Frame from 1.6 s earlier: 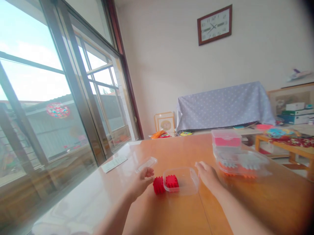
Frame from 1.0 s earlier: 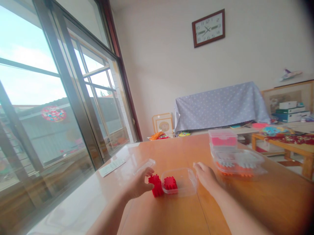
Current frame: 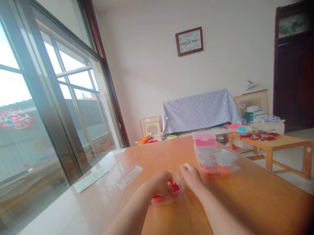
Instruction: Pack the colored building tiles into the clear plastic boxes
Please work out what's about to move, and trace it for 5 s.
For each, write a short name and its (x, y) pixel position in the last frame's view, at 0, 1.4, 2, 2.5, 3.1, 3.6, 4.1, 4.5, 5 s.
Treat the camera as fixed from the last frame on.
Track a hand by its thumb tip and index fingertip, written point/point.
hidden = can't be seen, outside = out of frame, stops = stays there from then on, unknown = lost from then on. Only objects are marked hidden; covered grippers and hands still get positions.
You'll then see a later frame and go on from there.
red building tile: hidden (158, 179) (173, 187) (174, 189) (174, 188) (174, 188) (174, 188) (174, 188) hidden
red building tile: hidden hidden hidden hidden hidden (143, 198) (139, 190) (142, 180) (174, 183)

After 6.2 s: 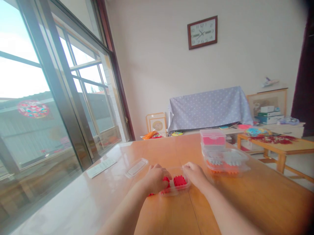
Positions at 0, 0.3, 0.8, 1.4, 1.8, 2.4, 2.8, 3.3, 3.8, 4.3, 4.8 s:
red building tile: (149, 188) (149, 188) (149, 188) (148, 186) (164, 172) (179, 179) (179, 179) (179, 179) (179, 179) hidden hidden
red building tile: hidden hidden hidden hidden (150, 192) (150, 192) (150, 192) (149, 186) (159, 172) (180, 177) (179, 177)
left hand: (166, 184)/(172, 183) (163, 184)/(169, 185) (148, 180)/(154, 175) (142, 194)/(145, 180) (159, 179)/(161, 171) (173, 179)/(178, 179) (159, 176)/(164, 171) (147, 196)/(150, 181) (161, 179)/(162, 171) (177, 181)/(179, 174) (163, 175)/(169, 172)

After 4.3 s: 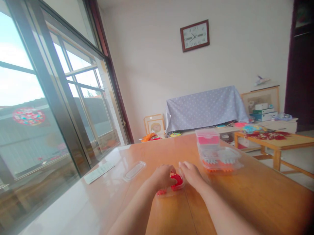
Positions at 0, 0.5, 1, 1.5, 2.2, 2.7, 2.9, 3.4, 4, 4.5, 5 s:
red building tile: (147, 195) (147, 195) (147, 195) (145, 190) (173, 173) (175, 178) stops
red building tile: hidden hidden hidden hidden hidden (149, 194) (149, 194) (145, 193) (158, 178) (160, 182) (159, 182)
left hand: (173, 182)/(175, 175) (159, 177)/(166, 174) (144, 200)/(145, 183) (141, 193)/(141, 182) (169, 179)/(170, 170) (164, 174)/(167, 171) (150, 180)/(152, 176) (141, 199)/(143, 188) (153, 184)/(155, 176) (156, 185)/(161, 186) (149, 179)/(153, 177)

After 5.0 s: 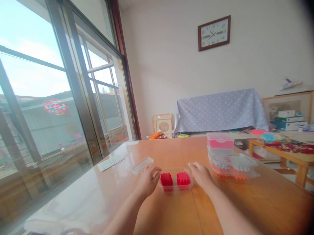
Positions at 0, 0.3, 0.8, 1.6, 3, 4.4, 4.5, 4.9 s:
shallow clear plastic box: (176, 180) (176, 180) (176, 180) (176, 180) (176, 181) (173, 178) (173, 178) (184, 167)
clear plastic lid: (142, 165) (142, 165) (144, 166) (172, 172) (176, 176) (173, 174) (172, 174) (183, 162)
left hand: (159, 174)/(162, 173) (141, 176)/(143, 172) (137, 176)/(140, 176) (159, 182)/(163, 183) unknown
right hand: (191, 164)/(193, 173) (193, 164)/(193, 172) (193, 165)/(192, 171) (193, 163)/(192, 170) (186, 168)/(185, 170) (187, 172)/(192, 181) (187, 175)/(192, 183) (201, 169)/(199, 169)

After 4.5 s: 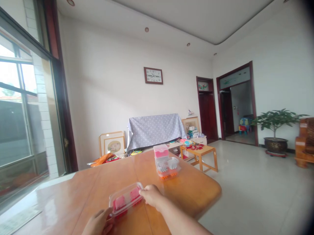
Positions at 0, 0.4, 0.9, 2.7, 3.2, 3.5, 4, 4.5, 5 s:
shallow clear plastic box: (126, 202) (137, 184) (161, 160) hidden hidden hidden (169, 162) stops
clear plastic lid: (126, 198) (136, 180) (160, 157) hidden hidden hidden (168, 158) stops
left hand: (115, 206)/(112, 211) (125, 190)/(123, 195) (139, 179)/(137, 186) (129, 200)/(130, 203) (129, 199)/(130, 203) (129, 199)/(130, 203) (129, 198)/(130, 203) (128, 196)/(128, 202) (126, 196)/(126, 205)
right hand: (140, 191)/(144, 197) (150, 179)/(149, 181) (171, 156)/(171, 159) unknown

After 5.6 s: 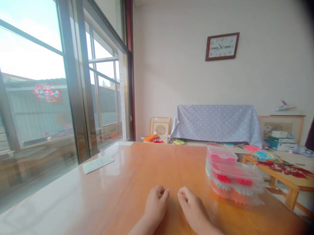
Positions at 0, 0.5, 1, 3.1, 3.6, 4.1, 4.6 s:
clear box of pink tiles: (222, 156) (222, 156) (222, 156) (207, 151) (167, 169) (162, 184) (162, 184)
left hand: (167, 190)/(165, 199) (161, 186)/(158, 190) (155, 177)/(153, 183) (152, 175)/(152, 180) (154, 177)/(150, 168) (159, 195)/(150, 166) (158, 195)/(151, 166)
right hand: (180, 194)/(180, 198) (176, 196)/(178, 198) (175, 195)/(178, 196) (200, 143)/(211, 134) (164, 164)/(170, 146) (161, 172)/(166, 166) (171, 184)/(170, 171)

